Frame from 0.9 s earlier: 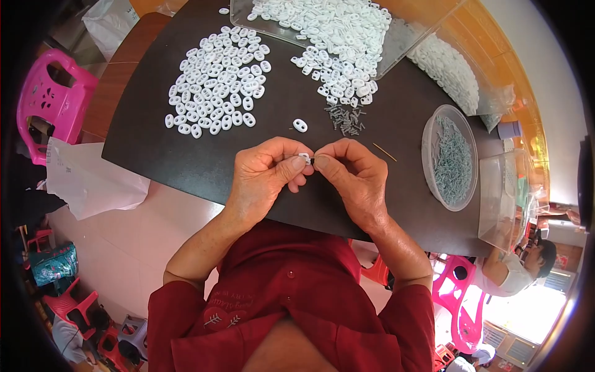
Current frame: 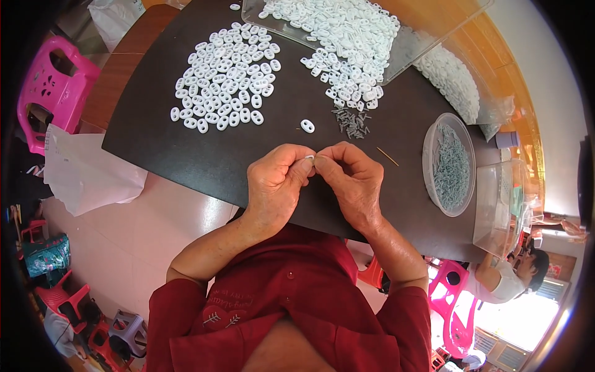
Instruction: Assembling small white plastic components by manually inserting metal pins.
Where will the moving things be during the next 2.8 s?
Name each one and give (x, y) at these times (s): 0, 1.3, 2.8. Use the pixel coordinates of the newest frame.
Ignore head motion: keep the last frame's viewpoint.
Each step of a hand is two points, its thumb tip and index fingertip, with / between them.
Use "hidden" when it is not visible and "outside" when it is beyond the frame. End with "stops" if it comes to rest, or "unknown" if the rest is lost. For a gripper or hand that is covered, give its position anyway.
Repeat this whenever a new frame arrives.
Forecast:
small white plastic insert: (310, 158) (289, 142) (313, 157)
white oval plastic shell: (308, 126) (310, 133) (327, 155)
left hand: (311, 161)/(312, 159) (283, 139)/(291, 137) (308, 155)/(312, 150)
right hand: (319, 163)/(318, 162) (317, 137)/(316, 127) (333, 150)/(327, 141)

